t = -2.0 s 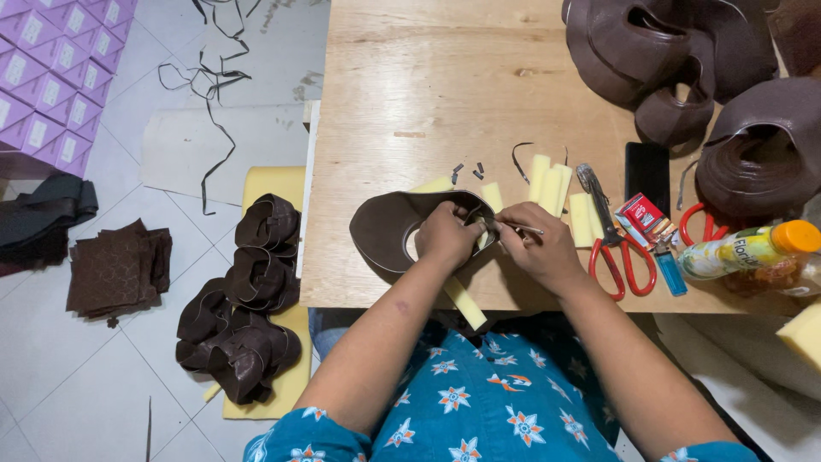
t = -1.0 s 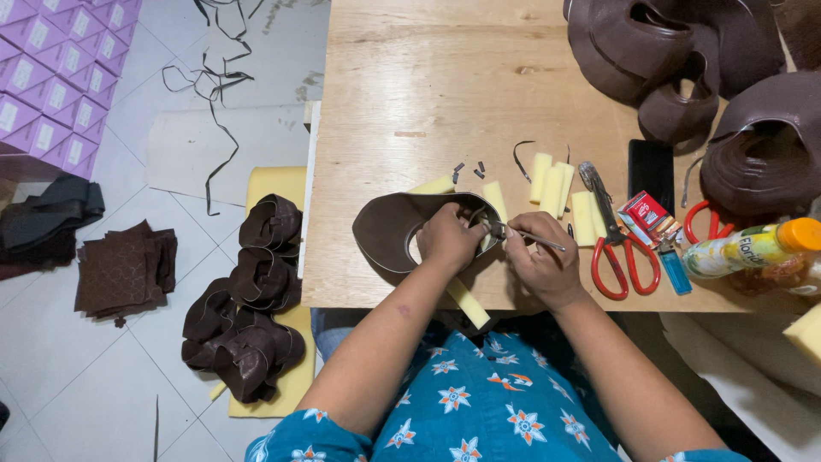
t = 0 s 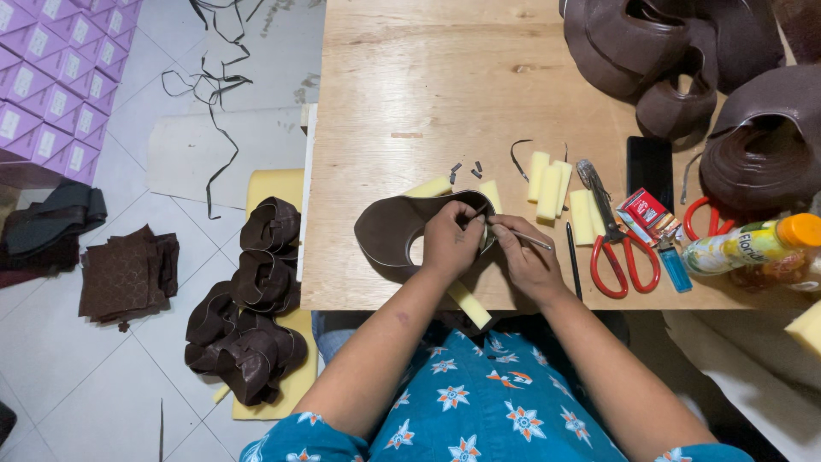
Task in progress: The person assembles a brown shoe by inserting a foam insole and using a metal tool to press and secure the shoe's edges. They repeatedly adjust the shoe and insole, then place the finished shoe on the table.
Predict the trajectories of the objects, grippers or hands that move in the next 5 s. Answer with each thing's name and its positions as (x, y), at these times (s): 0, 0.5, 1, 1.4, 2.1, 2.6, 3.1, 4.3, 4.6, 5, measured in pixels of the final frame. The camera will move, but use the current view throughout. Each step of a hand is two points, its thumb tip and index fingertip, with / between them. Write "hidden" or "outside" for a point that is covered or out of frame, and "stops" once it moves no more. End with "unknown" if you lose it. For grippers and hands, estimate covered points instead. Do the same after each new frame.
brown leather shoe upper: (403, 231) (407, 232) (405, 231) (404, 234) (403, 237) (403, 240) (409, 249) (416, 246) (470, 298) (459, 292)
thin metal tool: (523, 236) (539, 225) (507, 203) (503, 205) (503, 203) (542, 227) (534, 232) (510, 196) (495, 196) (480, 189)
left hand: (481, 219)/(473, 219) (489, 232)/(473, 214) (487, 230)/(477, 218) (482, 214)/(479, 218) (481, 231)/(466, 216) (475, 227)/(475, 222) (487, 232)/(494, 228) (501, 247)/(502, 232) (487, 218)/(478, 181) (443, 221)/(430, 185)
right hand: (500, 232)/(497, 223) (528, 215)/(513, 212) (494, 225)/(488, 221) (491, 223)/(484, 221) (493, 222)/(490, 221) (513, 221)/(514, 223) (510, 231)/(509, 233) (501, 228)/(510, 228) (499, 220)/(499, 213) (478, 227)/(482, 209)

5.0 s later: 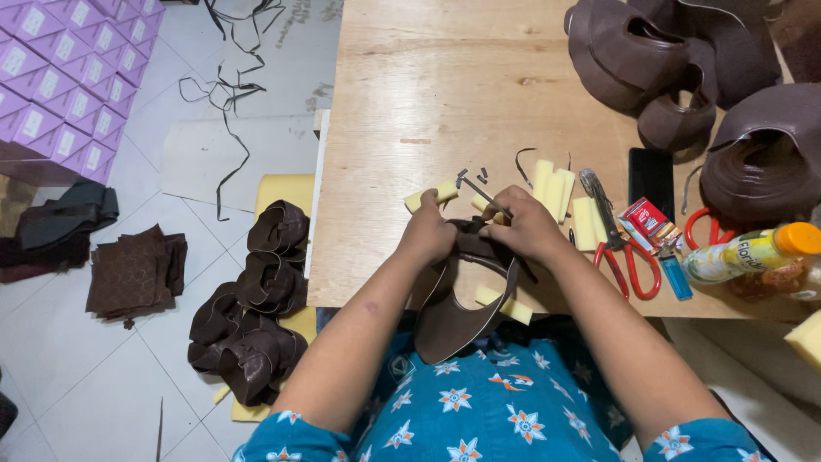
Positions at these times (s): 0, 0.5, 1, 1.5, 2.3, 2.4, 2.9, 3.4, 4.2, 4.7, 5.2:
brown leather shoe upper: (462, 298) (459, 301) (457, 301) (484, 287) (500, 299) stops
thin metal tool: (485, 196) (463, 217) (455, 213) (506, 188) (473, 243) (476, 238) (475, 218) (471, 220) (506, 193) (505, 204) (517, 201)
left hand: (447, 228)/(435, 193) (461, 240)/(458, 230) (461, 236)/(462, 227) (445, 212)/(444, 206) (453, 231)/(457, 215) (459, 234)/(465, 222) (459, 230)/(469, 224) (460, 237)/(472, 232) (459, 241)/(467, 232) (461, 238)/(462, 231) (462, 234)/(461, 229)
right hand: (482, 234)/(486, 216) (475, 236)/(472, 223) (474, 234)/(477, 223) (507, 228)/(513, 210) (489, 243)/(481, 230) (489, 241)/(483, 228) (492, 231)/(487, 224) (482, 227)/(480, 213) (488, 202)/(489, 203) (485, 216)/(486, 218) (495, 213)/(496, 216)

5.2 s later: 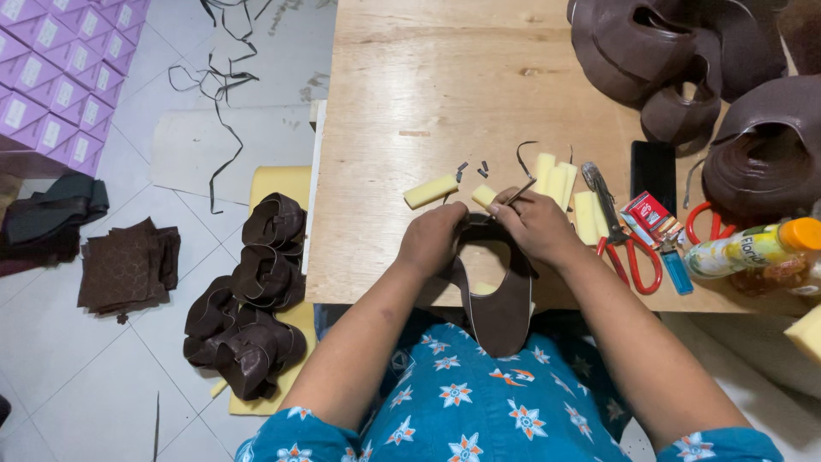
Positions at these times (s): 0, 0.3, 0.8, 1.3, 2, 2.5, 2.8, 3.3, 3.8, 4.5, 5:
brown leather shoe upper: (496, 295) (495, 293) (492, 295) (491, 293) (459, 155) (519, 179) (518, 184) (485, 181) (487, 181) (423, 181) (474, 219)
thin metal tool: (517, 194) (520, 184) (478, 202) (475, 199) hidden hidden hidden hidden hidden (513, 213) (507, 217)
left hand: (461, 227)/(460, 222) (462, 219)/(462, 214) (465, 221)/(465, 211) (457, 222)/(450, 199) (488, 235)/(494, 240) (469, 212)/(463, 201) (453, 209)/(447, 191) (444, 220)/(447, 196) (440, 215)/(443, 203) (428, 215)/(444, 207) (464, 228)/(454, 201)
right hand: (495, 207)/(496, 209) (496, 201)/(498, 204) (481, 242)/(493, 221) (476, 233)/(485, 221) (482, 209)/(482, 200) (480, 210)/(476, 200) (480, 221)/(476, 219) (475, 218)/(471, 215) (485, 217)/(482, 223) (483, 226)/(474, 237) (466, 235)/(464, 236)

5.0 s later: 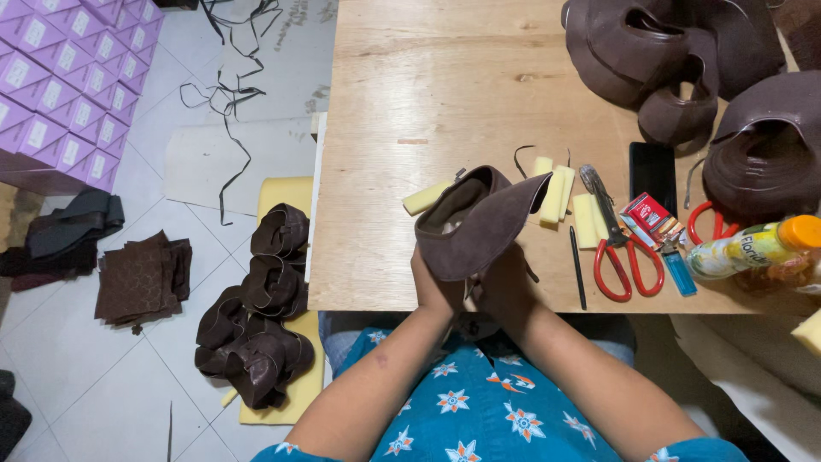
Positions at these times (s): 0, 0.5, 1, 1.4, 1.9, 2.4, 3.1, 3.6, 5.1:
brown leather shoe upper: (475, 225) (467, 218) (451, 194) (482, 234) (474, 212) (467, 230) (435, 240) (435, 238) (475, 207)
thin metal tool: (508, 222) (503, 226) (498, 227) (485, 231) (471, 236) (464, 241) (453, 249) (453, 247) hidden
left hand: (464, 233)/(453, 207) (470, 233)/(451, 200) (455, 234)/(462, 231) (465, 243)/(457, 229) (427, 245)/(402, 223) (469, 295)/(462, 294) (449, 229)/(464, 216) (439, 239)/(455, 218) (429, 237)/(431, 221)
right hand: (467, 241)/(465, 242) (475, 252)/(473, 236) (468, 238)/(472, 235) (461, 261)/(464, 246) (470, 248)/(473, 241) (465, 244)/(469, 232) (459, 256)/(457, 239) (462, 257)/(458, 246) (479, 218)/(468, 221)

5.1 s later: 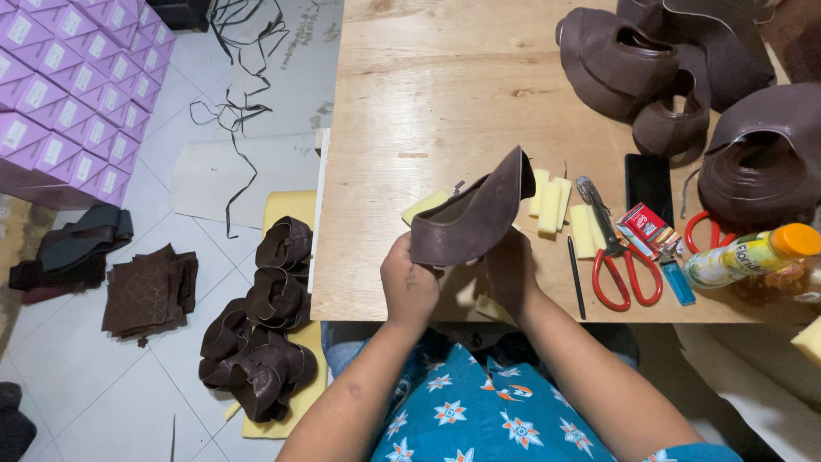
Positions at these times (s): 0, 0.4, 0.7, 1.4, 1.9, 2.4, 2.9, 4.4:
brown leather shoe upper: (475, 218) (417, 221) (407, 253) (404, 268) (408, 270) stops
thin metal tool: hidden (521, 212) (517, 213) (509, 225) (518, 226) (506, 233) (492, 239) (512, 243)
left hand: (430, 247)/(431, 232) (466, 276)/(469, 308) (480, 249)/(475, 249) (480, 240)/(483, 250) (485, 247)/(481, 254) (490, 247)/(486, 258) (483, 254)/(476, 259) (477, 251)/(475, 259)
right hand: (480, 230)/(469, 232) (489, 230)/(490, 234) (493, 240)/(494, 243) (490, 250)/(490, 254) (498, 249)/(499, 250) (503, 250)/(508, 253) (497, 253)/(503, 246) (492, 244)/(494, 247)

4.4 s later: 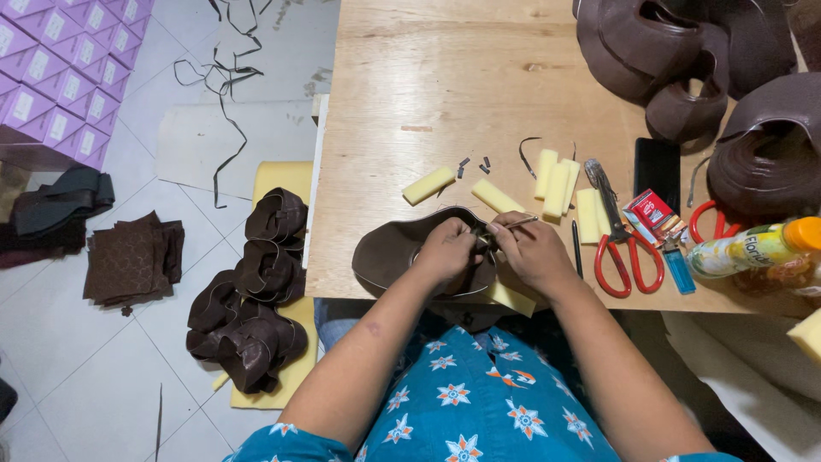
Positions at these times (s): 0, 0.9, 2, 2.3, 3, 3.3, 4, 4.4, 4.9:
brown leather shoe upper: (408, 253) (408, 253) (407, 252) (409, 253) (411, 255) (412, 254) (410, 258) (413, 262) (465, 268)
thin metal tool: (513, 225) (520, 224) (517, 222) (527, 231) (537, 232) (523, 236) (546, 236) (528, 242) (544, 205)
left hand: (475, 232)/(472, 240) (469, 228)/(470, 234) (469, 231)/(470, 235) (470, 232)/(471, 234) (473, 232)/(473, 233) (474, 233)/(473, 235) (474, 234)/(473, 235) (483, 237)/(481, 242) (470, 202)/(476, 200)
right hand: (493, 226)/(495, 228) (497, 230)/(494, 226) (496, 227)/(496, 223) (503, 232)/(501, 228) (510, 233)/(508, 236) (501, 234)/(501, 227) (520, 234)/(516, 234) (508, 243)/(505, 237) (514, 216)/(511, 215)

